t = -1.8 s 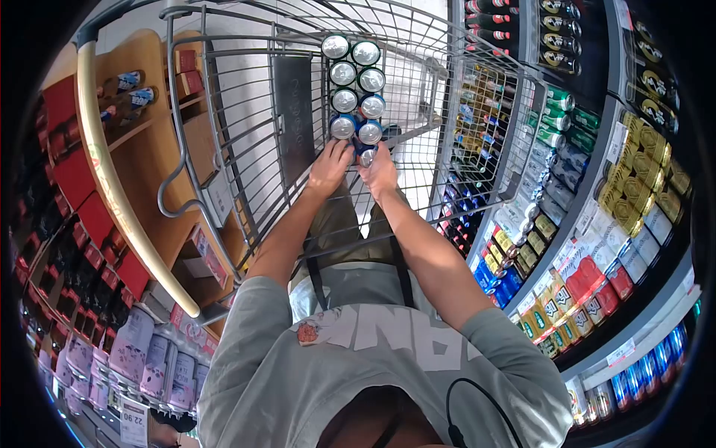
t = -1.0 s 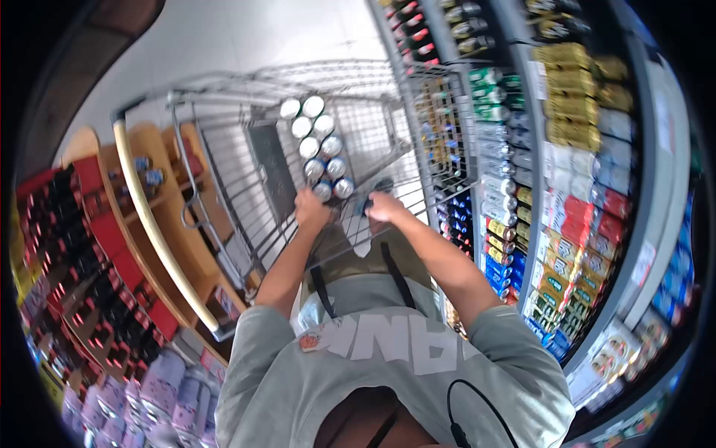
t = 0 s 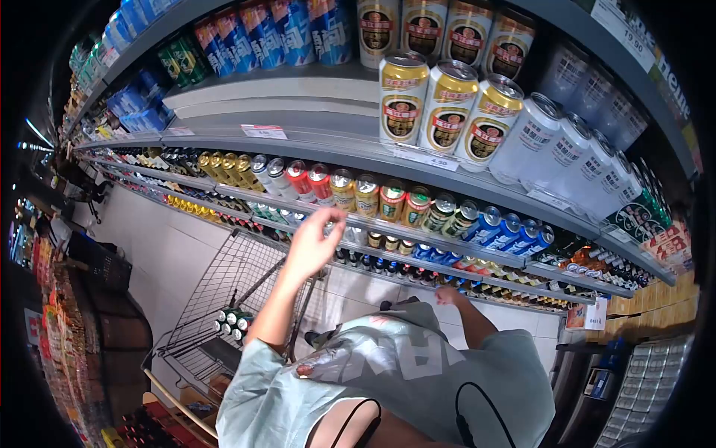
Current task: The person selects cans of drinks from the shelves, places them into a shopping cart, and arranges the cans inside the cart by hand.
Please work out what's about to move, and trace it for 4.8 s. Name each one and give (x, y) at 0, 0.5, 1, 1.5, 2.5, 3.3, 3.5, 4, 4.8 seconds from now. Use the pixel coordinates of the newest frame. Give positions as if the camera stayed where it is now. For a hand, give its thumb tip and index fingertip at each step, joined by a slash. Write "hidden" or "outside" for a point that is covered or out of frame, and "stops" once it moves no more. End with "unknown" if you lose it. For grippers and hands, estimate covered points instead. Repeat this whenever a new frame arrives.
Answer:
gold and white beer can: (402, 99) (402, 99) (403, 112) (406, 111) (408, 119) hidden hidden hidden hidden
gold and white beer can: (449, 108) (440, 108) (440, 107) (442, 107) (444, 120) (289, 207) (263, 224) (255, 305) (241, 292)
left hand: (341, 225)/(341, 217) (458, 108)/(461, 61) (459, 123)/(450, 62) (464, 121)/(453, 68) (463, 127)/(449, 75) unknown
right hand: (433, 293)/(432, 297) (454, 328)/(450, 328) (450, 298)/(446, 300) (432, 299)/(428, 302) (430, 300)/(427, 303) unknown

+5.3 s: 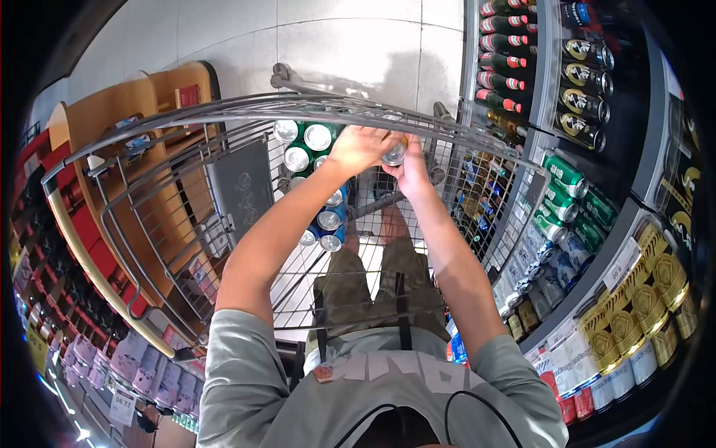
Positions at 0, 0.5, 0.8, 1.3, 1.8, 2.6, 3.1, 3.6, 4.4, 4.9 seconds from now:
gold and white beer can: hidden hidden hidden (361, 151) (359, 146) (357, 137) stops
left hand: (381, 157)/(396, 134) (381, 156)/(398, 134) (382, 156)/(398, 131) (381, 165)/(400, 132) (394, 181)/(401, 135) (351, 337)/(353, 325) (367, 355)/(377, 354) (357, 346)/(365, 337) outside outside
right hand: (410, 130)/(397, 130) (409, 130)/(398, 131) (418, 136)/(414, 137) (455, 197)/(474, 172) unknown

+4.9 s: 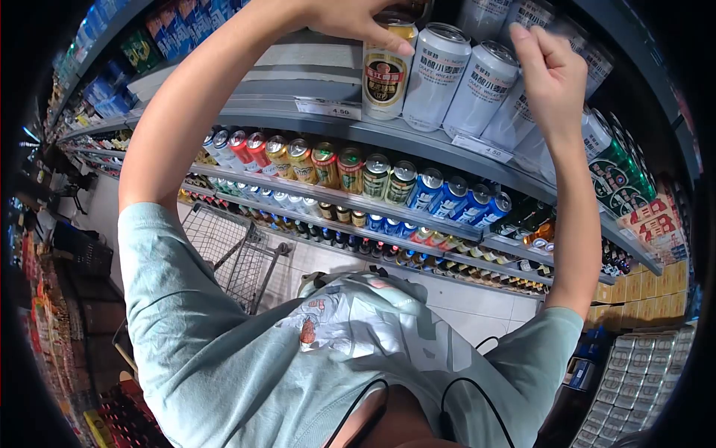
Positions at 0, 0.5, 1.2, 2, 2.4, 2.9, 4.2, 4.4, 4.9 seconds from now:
gold and white beer can: (387, 69) (388, 68) (386, 74) (214, 129) (176, 247) (197, 284) (206, 283) stops
white wheat beer can: (434, 77) (433, 78) (435, 83) (298, 112) (199, 229) (198, 265) (206, 270) stops
left hand: (405, 50)/outside (379, 72)/(411, 27) (380, 77)/(404, 42) (184, 154)/(182, 99) (175, 259)/(167, 234) (194, 289)/(185, 275) (202, 285)/(193, 276) stops
right hand: (508, 33)/(527, 60) (433, 77)/(431, 22) (438, 89)/(454, 62) (323, 112)/(250, 81) (205, 224)/(175, 219) (201, 263)/(187, 263) (205, 276)/(197, 261) (207, 276)/(200, 260) (206, 278)/(206, 258)

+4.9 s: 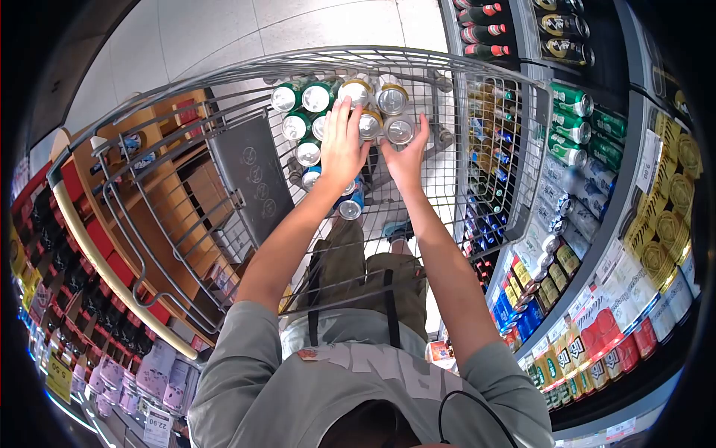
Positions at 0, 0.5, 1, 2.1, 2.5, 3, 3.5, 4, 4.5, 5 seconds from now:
left hand: (367, 143)/(359, 105) (367, 149)/(362, 116) (382, 280)/(388, 263) (435, 412)/(441, 404) outside outside outside outside (504, 442)/(504, 443) (486, 447)/(487, 445)
right hand: (382, 140)/(420, 114) (393, 160)/(425, 137) (447, 247)/(448, 243) (405, 382)/(408, 382) (471, 424)/(473, 427) outside outside outside outside outside

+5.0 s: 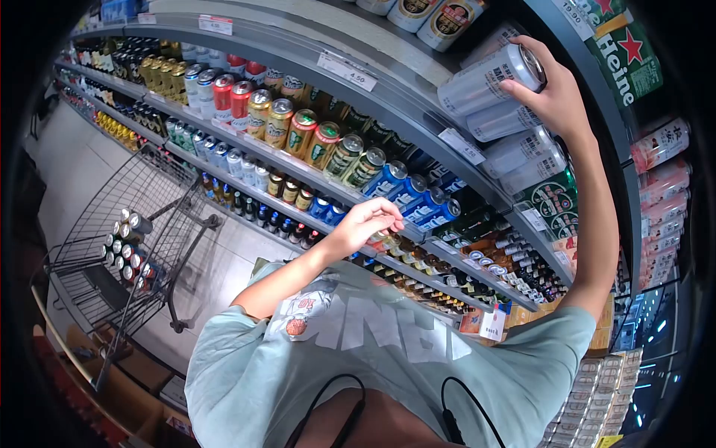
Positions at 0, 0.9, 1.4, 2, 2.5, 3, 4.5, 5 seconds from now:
white wheat beer can: (490, 81) (115, 242) (116, 230) (138, 239) stops
white wheat beer can: (503, 116) hidden hidden hidden hidden (149, 230) stops
left hand: (390, 219)/(400, 220) (115, 258)/(150, 224) (120, 243)/(131, 217) (141, 252)/(148, 233) (147, 253)/(146, 239) (139, 242)/(145, 230) (160, 270)/(153, 256) (305, 355)/(311, 341)
right hand: (501, 85)/(511, 41) (113, 261)/(88, 229) (114, 236)/(105, 220) (137, 243)/(128, 235) (137, 240)/(127, 236) (140, 230)/(138, 220) (185, 285)/(188, 280) (309, 377)/(309, 373)

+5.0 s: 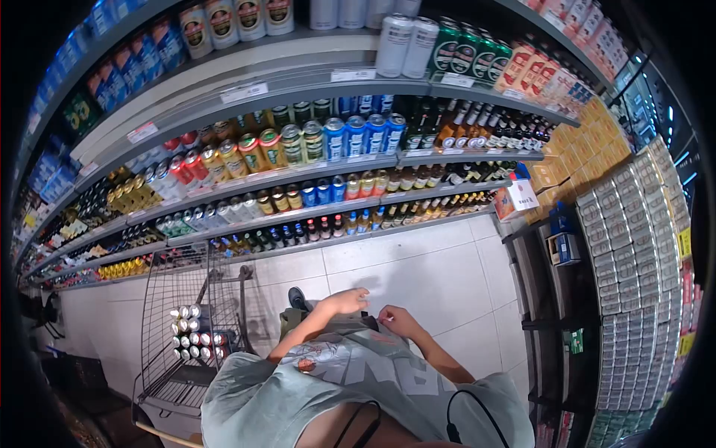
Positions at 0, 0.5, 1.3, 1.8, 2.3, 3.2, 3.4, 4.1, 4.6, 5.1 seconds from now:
white wheat beer can: (393, 46) (393, 46) (393, 46) (395, 42) (395, 42) (383, 50) (371, 148) (280, 358) (205, 353) (192, 320)
white wheat beer can: (420, 48) (420, 48) (420, 48) (419, 45) (421, 45) (440, 60) (420, 131) (291, 315) (210, 312) (203, 300)
left hand: (365, 303)/(365, 292) (380, 260)/(376, 251) (403, 48)/(378, 17) (398, 41)/(381, 18) (401, 45)/(383, 18) (406, 73)/(368, 27) (388, 161)/(347, 112) (285, 359)/(250, 360) (207, 351)/(183, 354) (188, 322)/(174, 319)
right hand: (382, 321)/(380, 318) (404, 301)/(403, 296) (443, 71)/(440, 61) (431, 38)/(410, 12) (433, 42)/(409, 17) (450, 73)/(443, 31) (430, 145)/(420, 99) (298, 326)/(269, 308) (208, 324)/(185, 310) (197, 304)/(185, 299)

